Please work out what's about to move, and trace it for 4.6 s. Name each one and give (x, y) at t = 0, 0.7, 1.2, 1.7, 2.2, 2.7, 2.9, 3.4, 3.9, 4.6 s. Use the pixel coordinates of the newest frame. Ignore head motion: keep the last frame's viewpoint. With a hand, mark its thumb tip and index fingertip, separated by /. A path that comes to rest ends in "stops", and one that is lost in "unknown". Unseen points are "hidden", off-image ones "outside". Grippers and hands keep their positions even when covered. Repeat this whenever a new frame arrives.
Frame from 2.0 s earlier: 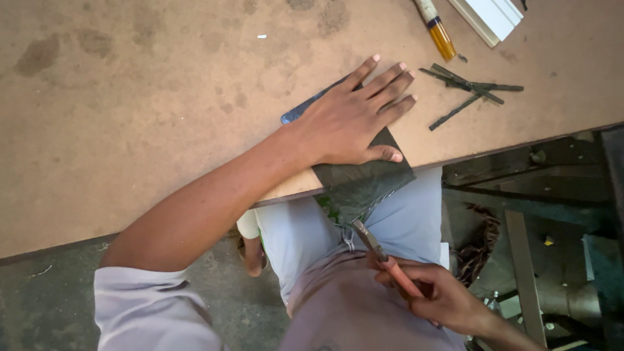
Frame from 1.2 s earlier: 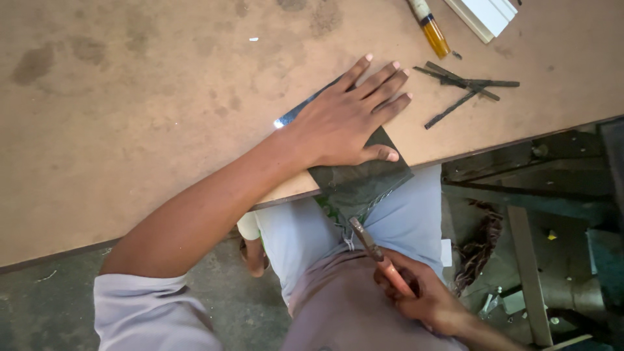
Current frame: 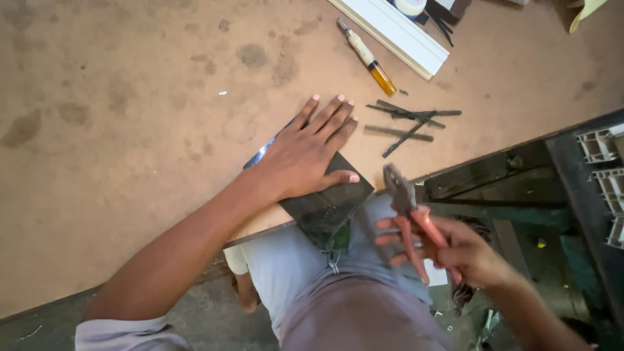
dark glass sheet: (310, 183) (296, 157) (302, 157) stops
red-handled pliers: (411, 214) (475, 80) (477, 74) stops
long white plastic profile: (375, 18) (375, 18) outside (280, 45) (290, 48) (297, 61) stops
glass cutter with amber handle: (368, 59) (368, 59) (368, 59) (368, 59) (369, 56) (416, 129) (418, 144) (408, 146) (399, 135) (390, 134)
left hand: (356, 180)/(352, 117) (322, 122)/(302, 71) (299, 122)/(283, 66) (334, 140)/(312, 86) (339, 163)/(323, 94) (342, 170)/(327, 98) (345, 176)/(329, 104) (351, 179)/(331, 105) stops
right hand: (441, 261)/(397, 221) (466, 85)/(476, 63) (412, 76)/(429, 27) (348, 163)/(358, 131) (361, 69)/(350, 43) (428, 123)/(408, 128) (428, 154)/(412, 147) (400, 138)/(389, 123) (388, 130)/(387, 112) (377, 136)/(374, 112)

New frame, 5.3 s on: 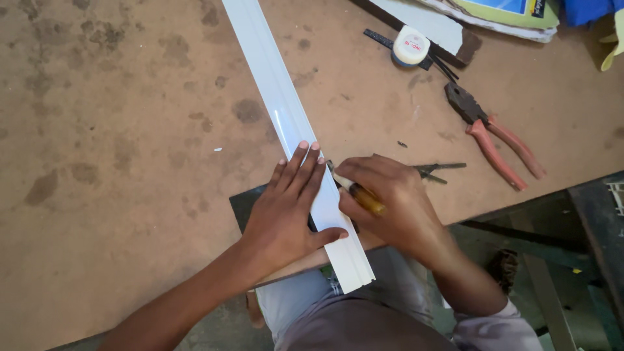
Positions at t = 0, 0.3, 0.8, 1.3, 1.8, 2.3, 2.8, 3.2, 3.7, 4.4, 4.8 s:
long white plastic profile: (291, 122) (291, 122) (290, 123) (289, 124) (289, 124) (292, 124) (291, 123) (293, 126) (292, 119) (305, 91) (290, 24)
glass cutter with amber handle: (355, 190) (349, 187) (352, 197) (351, 196) (352, 200) (355, 204) (382, 269) (387, 287) (367, 253) (415, 210) (418, 113)
left hand: (344, 237)/(319, 160) (345, 237)/(319, 159) (345, 238)/(320, 162) (345, 238)/(320, 160) (345, 239)/(320, 162) (344, 238)/(320, 162) (345, 236)/(319, 159) (345, 235)/(318, 157) (338, 205)/(312, 146) (320, 185)/(302, 154) (338, 219)/(332, 191)
right hand: (342, 198)/(341, 171) (337, 196)/(334, 167) (339, 204)/(337, 174) (339, 203)/(337, 172) (340, 206)/(337, 175) (341, 216)/(338, 181) (365, 268)/(363, 238) (373, 283)/(370, 256) (349, 269)/(345, 244) (395, 217)/(392, 195) (405, 123)/(387, 109)

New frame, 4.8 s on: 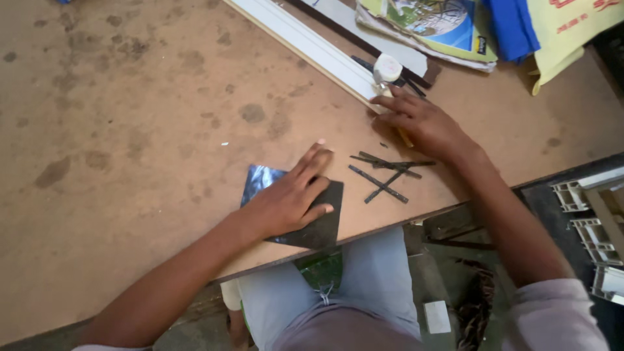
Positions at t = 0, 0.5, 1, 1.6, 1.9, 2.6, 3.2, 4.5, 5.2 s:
dark glass sheet: (291, 207) (294, 219) (292, 223) (297, 219) stops
red-handled pliers: (446, 130) (445, 130) (464, 149) (386, 319) (373, 322) (362, 321) (371, 322) (358, 325) (356, 323)
long white plastic profile: (297, 36) (360, 133) stops
glass cutter with amber handle: (395, 117) (349, 128) stops
left hand: (329, 208)/(323, 184) (317, 229)/(330, 225) (322, 225)/(336, 222) (328, 230)/(340, 226) stops
right hand: (385, 127)/(370, 115) (426, 148)/(437, 110) (460, 164)/(466, 166) outside/(373, 317) outside/(363, 321) outside/(356, 322) outside/(367, 337) outside/(349, 334) outside

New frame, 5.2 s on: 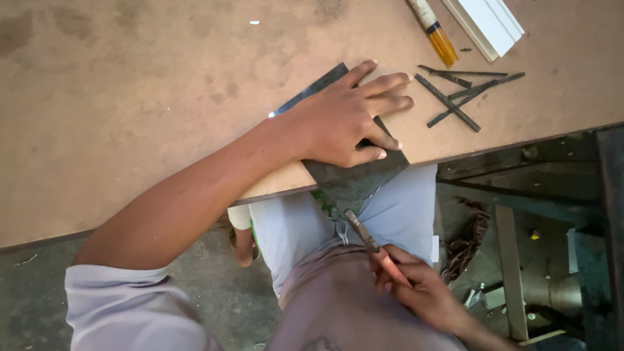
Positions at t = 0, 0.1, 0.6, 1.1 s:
dark glass sheet: (339, 140) (339, 140) (339, 140) (328, 121)
red-handled pliers: (380, 254) (379, 254) (431, 229) (492, 162)
thin dark glass strip: (380, 189) (380, 190) (445, 147) (436, 89)
left hand: (377, 157)/(388, 154) (377, 158)/(387, 154) (374, 153)/(388, 146) (373, 105)/(368, 82)
right hand: (391, 288)/(381, 284) (389, 288)/(375, 277) (433, 250)/(421, 262) (489, 190)/(469, 186)

